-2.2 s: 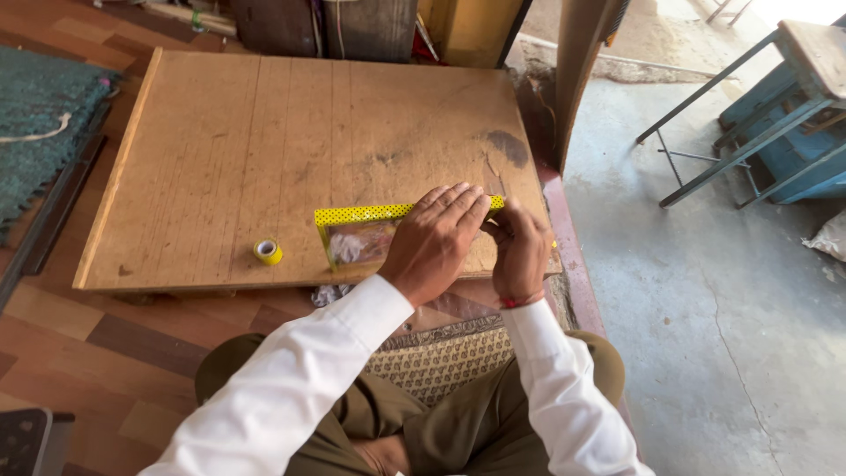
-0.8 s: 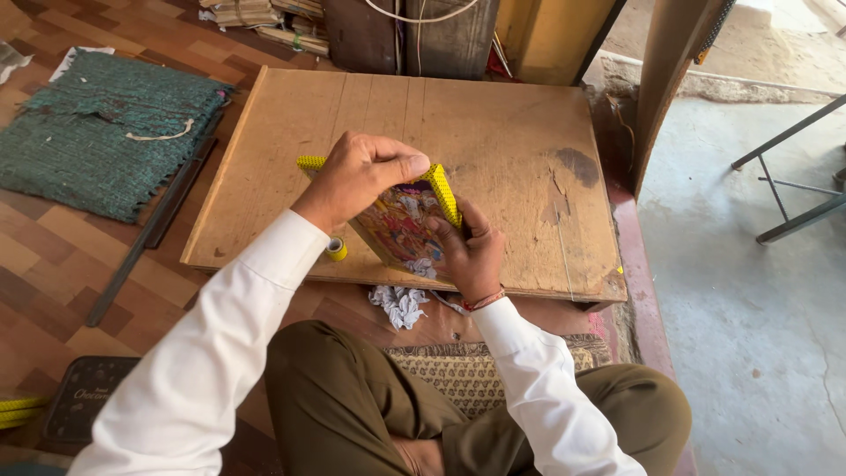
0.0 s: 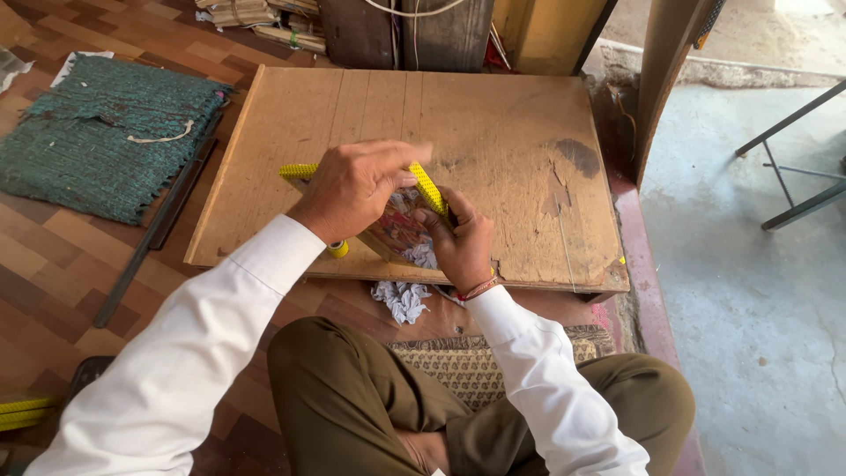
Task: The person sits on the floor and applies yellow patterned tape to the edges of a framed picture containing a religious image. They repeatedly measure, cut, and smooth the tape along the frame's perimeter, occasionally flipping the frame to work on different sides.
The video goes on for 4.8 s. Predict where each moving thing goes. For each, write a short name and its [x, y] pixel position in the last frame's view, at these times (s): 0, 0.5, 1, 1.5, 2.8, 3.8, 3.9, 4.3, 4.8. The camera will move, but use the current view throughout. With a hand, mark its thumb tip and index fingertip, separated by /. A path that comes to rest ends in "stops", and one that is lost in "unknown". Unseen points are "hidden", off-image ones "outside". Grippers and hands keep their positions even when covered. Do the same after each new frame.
yellow-edged framed picture: [379, 216] [392, 209] [430, 217] [472, 194] outside outside outside outside hidden
left hand: [412, 178]/[418, 142] [395, 191]/[394, 171] [365, 186]/[358, 173] [389, 266]/[369, 254] outside outside [15, 281]/outside outside outside
right hand: [415, 211]/[430, 186] [436, 153]/[437, 139] [509, 191]/[505, 171] [591, 191]/[567, 192] [406, 332]/[408, 326] [402, 297]/[407, 291] [401, 297]/[406, 291] [399, 312]/[403, 306] [415, 315]/[417, 309]

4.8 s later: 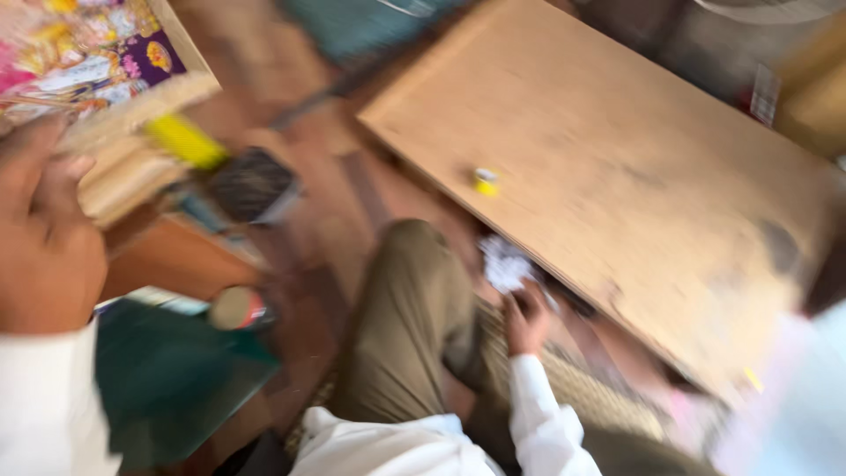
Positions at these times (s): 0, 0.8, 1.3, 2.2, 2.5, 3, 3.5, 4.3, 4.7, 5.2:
wood-framed deity picture: [73, 56] [617, 257] [570, 239] [536, 253] [546, 261] [577, 247] [593, 239] [593, 239] [593, 239] [600, 249]
clear glass pane: hidden hidden hidden [144, 377] [144, 377] [146, 379] [286, 262] [588, 230] [599, 232] [602, 247]
left hand: [91, 183]/[102, 142] [510, 285]/[512, 262] [520, 277]/[519, 255] [346, 339]/[359, 315] [183, 375]/[196, 346] [225, 325]/[221, 311] [250, 221]/[244, 220] [648, 180]/[660, 150] [651, 195]/[673, 189] [633, 183]/[636, 177]
right hand: [509, 290]/[512, 286] [626, 311]/[618, 288] [571, 294]/[571, 292] [535, 289]/[532, 285] [526, 298]/[525, 290] [528, 295]/[527, 286] [488, 327]/[510, 278] [564, 306]/[560, 297] [550, 283]/[529, 290] [582, 326]/[569, 330]

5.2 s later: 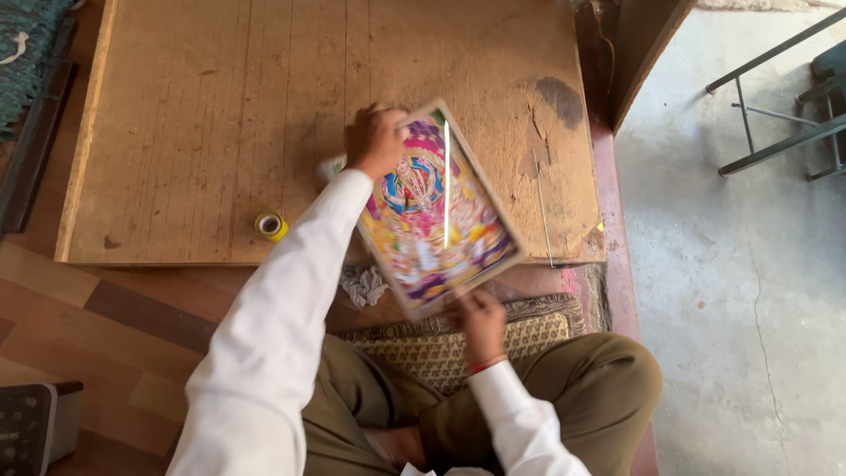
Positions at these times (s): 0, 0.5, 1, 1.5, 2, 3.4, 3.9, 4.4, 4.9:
clear glass pane: [426, 209] [414, 218] [413, 212] [410, 208] stops
crumpled white cloth: [362, 284] [362, 284] [362, 284] [362, 284] [362, 284] hidden [406, 260] [352, 168] [469, 156]
left hand: [408, 128]/[408, 118] [359, 238]/[335, 203] [358, 287]/[347, 255] [351, 277]/[341, 253] [357, 278]/[347, 255] [352, 274]/[342, 252] [340, 224]/[333, 147] [326, 203]/[332, 142] [333, 223]/[334, 154]
right hand: [458, 285]/[452, 293] [489, 234]/[504, 209] [486, 262]/[496, 236] [479, 261]/[494, 234] [486, 258]/[495, 236] [333, 301]/[337, 261] [418, 273]/[411, 253] [321, 222]/[330, 181] [391, 197]/[434, 143]

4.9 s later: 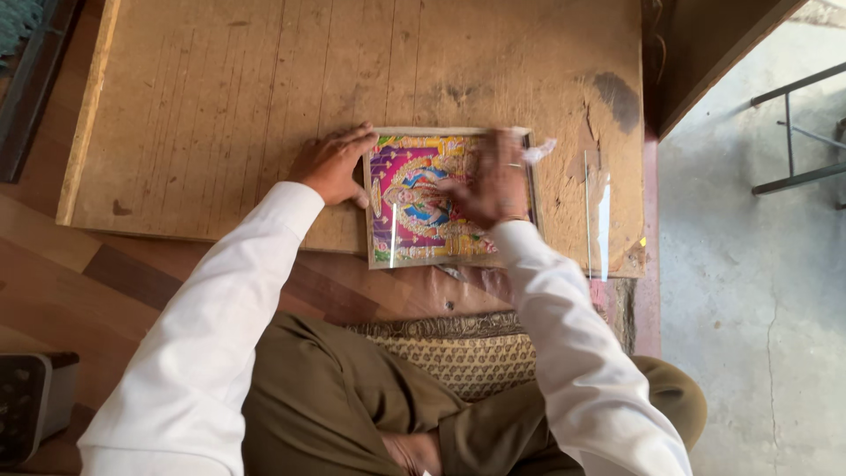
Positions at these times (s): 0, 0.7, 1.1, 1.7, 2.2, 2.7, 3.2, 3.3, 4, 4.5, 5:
roll of yellow patterned tape: [300, 206] [300, 206] [300, 206] [300, 206] [300, 206] [300, 206] [312, 210] [366, 229] [431, 308] [353, 288] [333, 277]
crumpled white cloth: [529, 151] [558, 229] [514, 291] [401, 320] stops
left hand: [366, 207]/[375, 130] [365, 206]/[375, 135] [366, 207]/[375, 140] [383, 276]/[380, 240] [380, 270]/[380, 250] [379, 263]/[378, 243] [329, 224]/[322, 209] [369, 252]/[360, 233] [453, 336]/[434, 318] [393, 303]/[368, 296] [366, 274]/[349, 267]
right hand: [433, 186]/[484, 130] [469, 250]/[521, 204] [504, 297]/[519, 267] [515, 268]/[543, 244] [531, 256]/[537, 244] [527, 257]/[539, 246] [490, 297]/[498, 277] [480, 309]/[483, 281] [465, 314]/[461, 309] [538, 267]/[539, 268] [546, 261]/[544, 264]

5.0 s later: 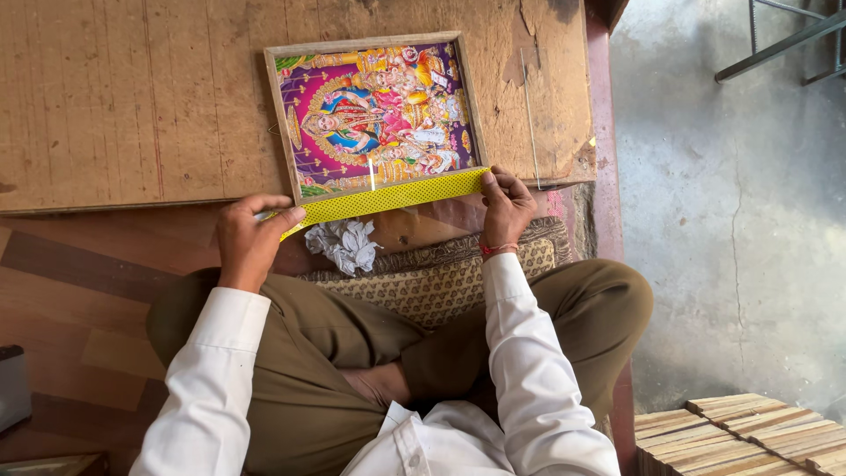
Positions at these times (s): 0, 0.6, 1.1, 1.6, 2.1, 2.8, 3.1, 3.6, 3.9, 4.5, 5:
roll of yellow patterned tape: [271, 221] [275, 219] [281, 210] [279, 214] [280, 218] [282, 218] [280, 222] [290, 227] hidden hidden hidden
left hand: [299, 210]/[282, 206] [301, 206]/[289, 203] [302, 202]/[292, 199] [303, 204]/[291, 201] [301, 204]/[294, 203] [297, 197]/[293, 199] [300, 200]/[293, 201] [296, 197]/[287, 194] [304, 194]/[296, 166] [313, 204]/[300, 184] [321, 202]/[303, 193]
right hand: [490, 170]/[490, 174] [490, 168]/[490, 170] [492, 165]/[493, 166] [491, 166]/[492, 168] [488, 164]/[499, 167] [319, 235]/[314, 191] [368, 234]/[395, 173] [447, 170]/[469, 156] [445, 168]/[474, 146] [443, 189]/[466, 160] [444, 189]/[463, 159]

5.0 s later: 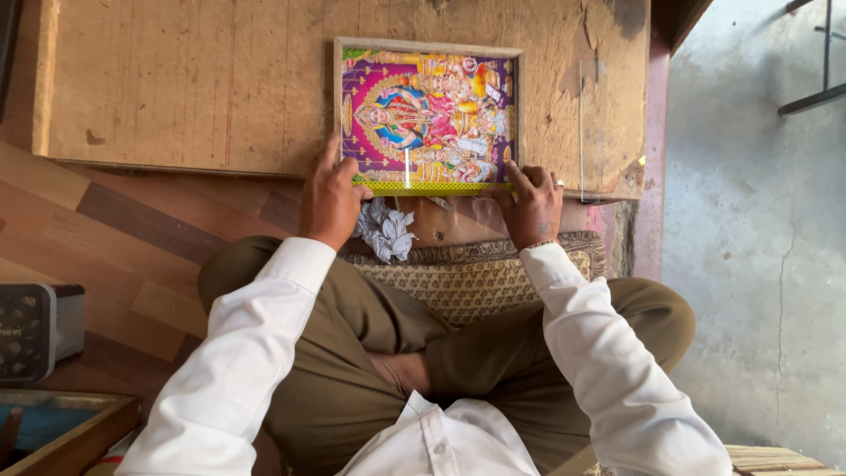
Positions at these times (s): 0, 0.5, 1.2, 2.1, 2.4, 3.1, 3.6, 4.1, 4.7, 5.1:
wood-framed deity picture: [427, 116] [427, 116] [428, 116] [477, 167] [516, 128] [453, 123] [470, 132] [474, 127] [441, 132] [440, 134]
clear glass pane: [427, 116] [427, 116] [428, 116] [477, 167] [516, 128] [453, 123] [470, 132] [474, 127] [441, 132] [440, 134]
roll of yellow patterned tape: hidden hidden hidden [453, 277] [511, 286] [563, 222] [621, 149] [624, 144] [610, 146] [612, 145]
left hand: [368, 188]/[353, 177] [409, 190]/[373, 155] [367, 189]/[367, 157] [422, 212]/[415, 211] [429, 165]/[371, 88] [362, 88]/[347, 76] [336, 45]/[346, 65] [390, 73]/[387, 46] [569, 144]/[579, 115] [605, 151]/[606, 136]
right hand: [487, 190]/[509, 162] [467, 193]/[506, 161] [508, 192]/[511, 164] [499, 218]/[498, 199] [534, 206]/[537, 180] [530, 125]/[511, 89] [443, 125]/[439, 101] [452, 104]/[451, 84] [654, 147]/[633, 131] [633, 138]/[622, 125]

